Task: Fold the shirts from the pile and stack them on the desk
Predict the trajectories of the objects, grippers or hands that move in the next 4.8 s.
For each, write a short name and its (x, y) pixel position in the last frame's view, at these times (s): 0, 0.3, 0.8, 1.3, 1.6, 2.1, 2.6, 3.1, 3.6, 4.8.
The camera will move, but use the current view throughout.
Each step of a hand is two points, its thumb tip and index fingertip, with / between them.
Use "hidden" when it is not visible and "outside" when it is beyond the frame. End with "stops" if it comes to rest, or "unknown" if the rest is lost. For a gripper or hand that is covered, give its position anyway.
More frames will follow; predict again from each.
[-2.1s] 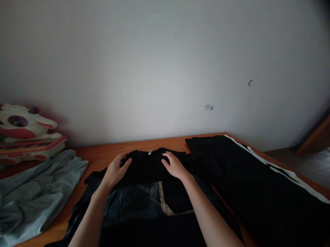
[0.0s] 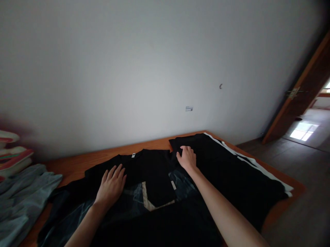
black T-shirt with printed chest band: (134, 206) (131, 206) (131, 205) (133, 206) (132, 207) (133, 207) (132, 208) (131, 207) (131, 207) (130, 214)
left hand: (125, 178)/(127, 171) (159, 180)/(157, 171) (166, 186)/(163, 173) (158, 172)/(162, 167) (156, 171)/(152, 165) (147, 174)/(142, 168) (159, 185)/(158, 177) (165, 187)/(169, 187) (161, 187)/(154, 173) (83, 180)/(97, 173)
right hand: (178, 153)/(181, 149) (187, 156)/(193, 154) (190, 154)/(192, 154) (172, 166)/(169, 154) (171, 194)/(168, 176) (186, 182)/(176, 174) (182, 184)/(176, 181) (175, 172)/(168, 168) (157, 163)/(159, 156) (145, 166)/(142, 171)

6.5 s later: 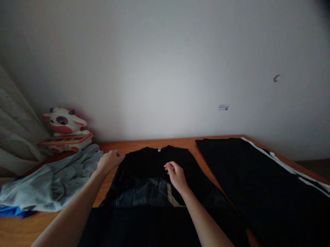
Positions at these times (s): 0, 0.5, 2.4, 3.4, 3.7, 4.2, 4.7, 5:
left hand: (125, 156)/(121, 158) (136, 171)/(136, 168) (130, 148)/(129, 149) (143, 168)/(139, 159) (154, 178)/(152, 166) (162, 177)/(162, 177) stops
right hand: (167, 163)/(164, 167) (161, 171)/(160, 170) (159, 178)/(156, 178) (173, 170)/(166, 165) (170, 172)/(164, 168) (170, 169)/(165, 167) (165, 174)/(161, 171) (165, 173)/(161, 172)

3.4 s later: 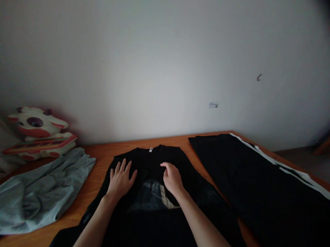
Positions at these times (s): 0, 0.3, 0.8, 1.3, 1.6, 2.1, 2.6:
left hand: (136, 170)/(131, 161) (148, 180)/(145, 167) (156, 179)/(157, 178) (153, 177)/(153, 177) (154, 178)/(154, 178) (153, 176)/(154, 176) (130, 165)/(129, 165)
right hand: (167, 170)/(160, 165) (164, 172)/(158, 168) (164, 169)/(159, 167) (160, 175)/(155, 173) (159, 174)/(155, 173) (159, 175)/(154, 174) (156, 179)/(153, 178)

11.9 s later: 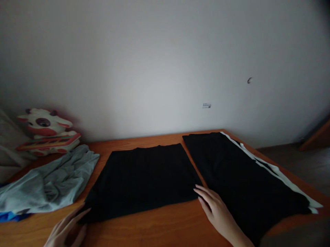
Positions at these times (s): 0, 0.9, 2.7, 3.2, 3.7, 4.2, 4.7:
black T-shirt with printed chest band: (147, 180) (147, 178) (146, 190) (147, 191) (147, 202) (145, 201) (146, 193)
right hand: (200, 199)/(193, 190) (201, 199)/(195, 191) (208, 205)/(205, 201) (208, 208)/(203, 205) (178, 197)/(172, 187) (158, 173)/(163, 162) (178, 167)/(179, 162)

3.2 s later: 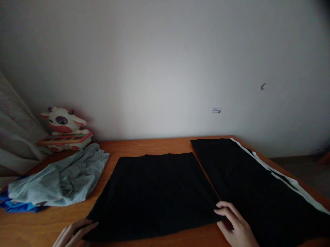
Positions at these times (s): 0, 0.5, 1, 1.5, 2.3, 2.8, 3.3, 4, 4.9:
black T-shirt with printed chest band: (156, 194) (157, 205) (154, 203) (156, 196) (248, 173) (209, 164) stops
grey shirt: (63, 179) (63, 179) (63, 179) (63, 179) (63, 179) (63, 179) (63, 179) (63, 179) (140, 183)
right hand: (221, 218)/(216, 215) (191, 203)/(184, 192) (167, 176)/(172, 165) (188, 172)/(188, 167) (287, 183)/(287, 184) (202, 183)/(201, 182) (174, 179)/(172, 172) (174, 181)/(173, 175) (170, 197)/(168, 172)

